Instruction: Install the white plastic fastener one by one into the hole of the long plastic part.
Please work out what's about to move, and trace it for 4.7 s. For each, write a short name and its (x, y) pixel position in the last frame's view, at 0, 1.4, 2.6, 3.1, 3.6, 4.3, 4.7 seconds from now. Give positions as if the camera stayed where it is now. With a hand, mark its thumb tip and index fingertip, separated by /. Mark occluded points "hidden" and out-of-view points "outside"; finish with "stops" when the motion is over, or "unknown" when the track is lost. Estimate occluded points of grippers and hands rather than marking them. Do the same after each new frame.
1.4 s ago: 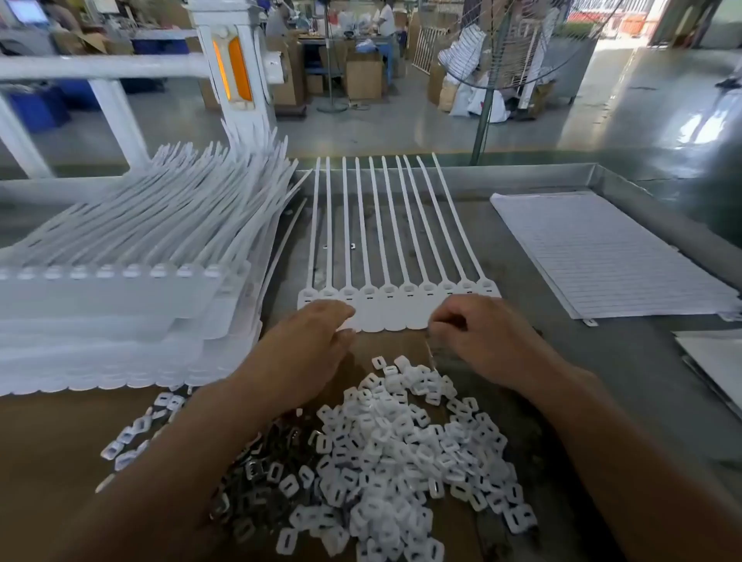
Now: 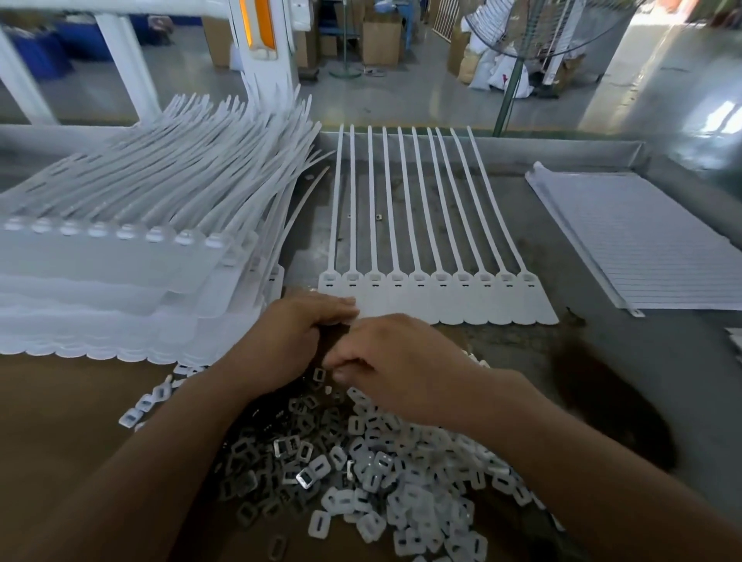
small metal clip: hidden (328, 262) (330, 279) stops
left hand: (312, 322)/(359, 298) (351, 318)/(384, 301) (351, 320)/(372, 314) (318, 319)/(365, 306) (318, 317)/(363, 304) (323, 316)/(362, 306) (322, 318)/(365, 310)
right hand: (327, 358)/(314, 363) (330, 264)/(323, 260) (329, 279)/(328, 266) (351, 302)/(354, 304) (348, 383)/(330, 372) (303, 375)/(296, 367) (319, 379)/(308, 374)

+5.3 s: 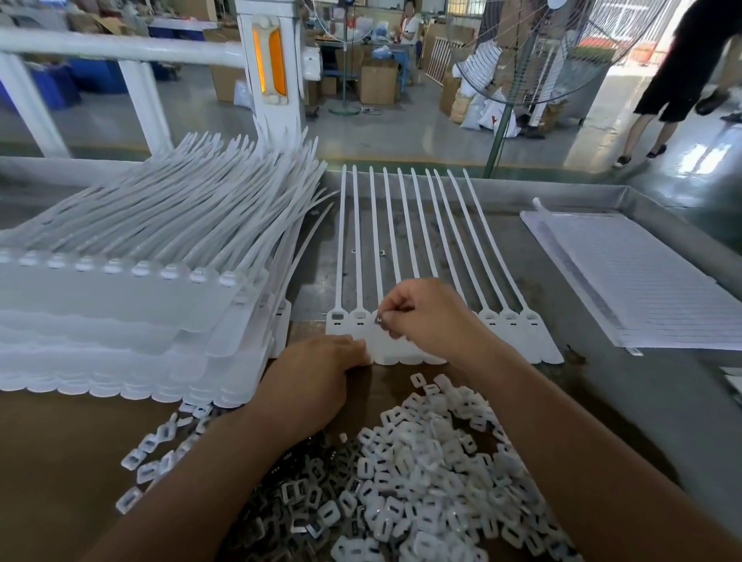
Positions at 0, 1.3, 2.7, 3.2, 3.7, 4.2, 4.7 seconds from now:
small metal clip: (379, 319) (358, 314) stops
small metal clip: hidden hidden (377, 357) (386, 307) (379, 313) stops
left hand: (345, 353)/(383, 341) (326, 351)/(369, 342) (333, 349)/(376, 342) (335, 346)/(378, 337) (340, 345)/(380, 332) (335, 346)/(376, 334) (332, 347)/(367, 343)
right hand: (379, 316)/(374, 322) (356, 317)/(355, 322) (374, 353)/(371, 367) (385, 302)/(380, 304) (377, 305)/(370, 307) (380, 299)/(375, 302) (326, 431)/(300, 414)

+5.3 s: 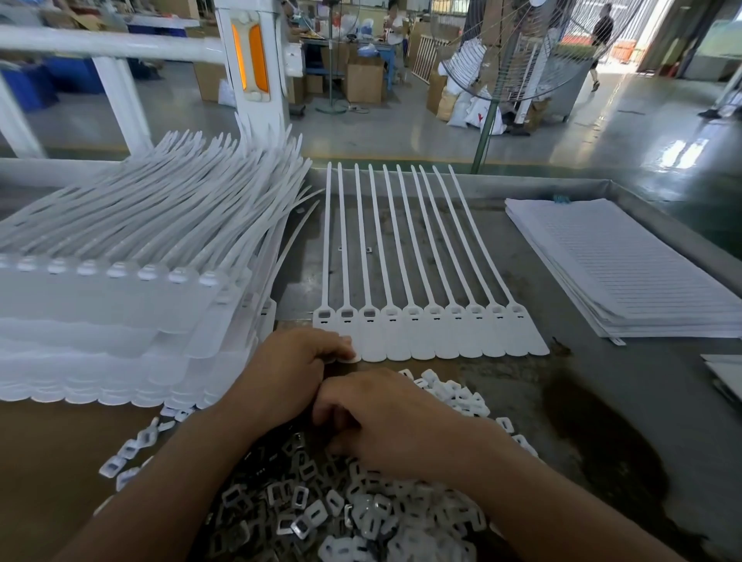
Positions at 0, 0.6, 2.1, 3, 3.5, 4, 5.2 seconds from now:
small metal clip: hidden (339, 402) (394, 308) stops
left hand: (318, 350)/(357, 343) (323, 353)/(365, 348) (322, 348)/(367, 341) (320, 351)/(364, 350) (319, 349)/(358, 343) (327, 357)/(359, 359) (326, 345)/(362, 340)
right hand: (331, 431)/(307, 419) (338, 401)/(326, 395) (397, 303)/(386, 302) (335, 393)/(318, 387) (317, 454)/(305, 448) (318, 432)/(310, 422) (425, 291)/(414, 295)

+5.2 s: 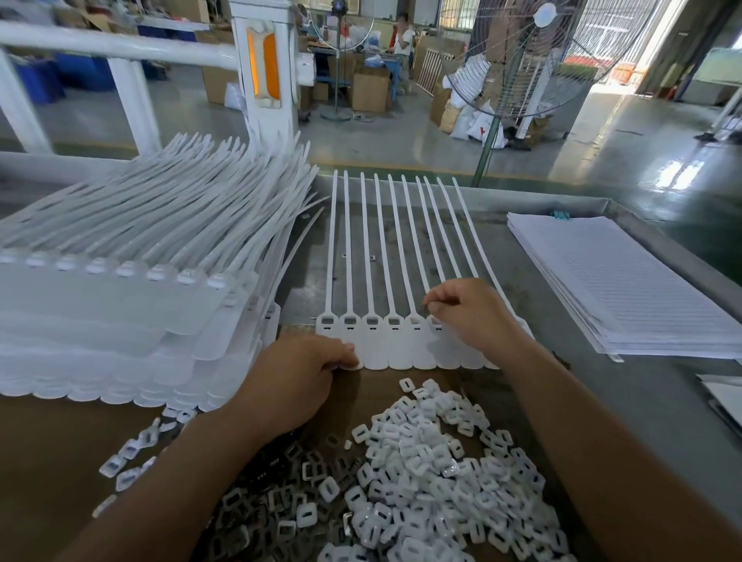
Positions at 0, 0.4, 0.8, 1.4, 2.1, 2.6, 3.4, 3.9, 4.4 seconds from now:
small metal clip: (425, 306) (413, 318) stops
left hand: (327, 352)/(363, 348) (326, 350)/(363, 348) (326, 350)/(363, 343) (327, 352)/(365, 344) (326, 355)/(361, 351) (339, 363)/(365, 363) (322, 355)/(362, 344) stops
right hand: (427, 302)/(416, 305) (416, 310)/(407, 318) (412, 311)/(406, 308) (360, 364)/(355, 369) (326, 425)/(322, 407) (332, 424)/(320, 415) (442, 309)/(425, 311) (439, 312)/(428, 311) (447, 312)/(428, 310)

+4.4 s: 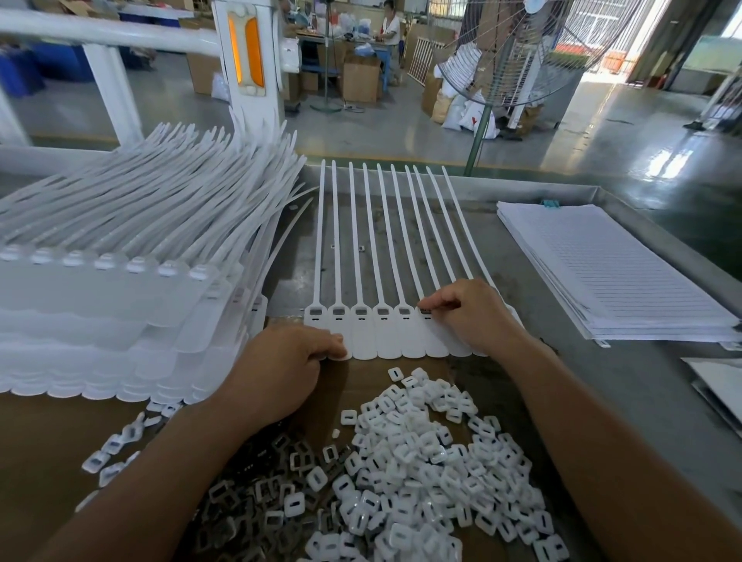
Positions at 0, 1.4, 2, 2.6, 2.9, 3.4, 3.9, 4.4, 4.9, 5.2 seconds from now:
small metal clip: hidden hidden (343, 417) (440, 301) (451, 301) (447, 307) stops
right hand: (436, 301)/(418, 299) (308, 447)/(302, 432) (312, 446)/(313, 418) (439, 296)/(432, 304) (455, 293)/(443, 300) (445, 301)/(446, 298) (450, 297)/(444, 297) (444, 282)/(438, 285) (316, 424)/(299, 413) (325, 422)/(311, 416)

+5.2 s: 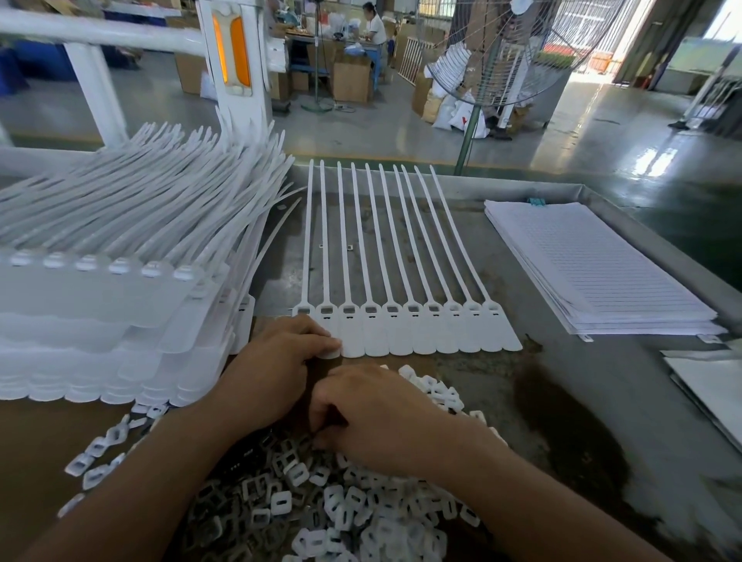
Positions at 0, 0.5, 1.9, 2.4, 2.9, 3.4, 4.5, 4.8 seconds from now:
small metal clip: hidden (336, 367) (453, 306) stops
small metal clip: hidden hidden hidden hidden hidden (337, 392) (471, 303) (470, 304)
right hand: (311, 423)/(297, 417) (328, 363)/(336, 378) (457, 293)/(447, 291) (350, 360)/(342, 362) (311, 436)/(299, 432) (340, 395)/(321, 384) (472, 297)/(465, 293) (470, 298)/(465, 291)

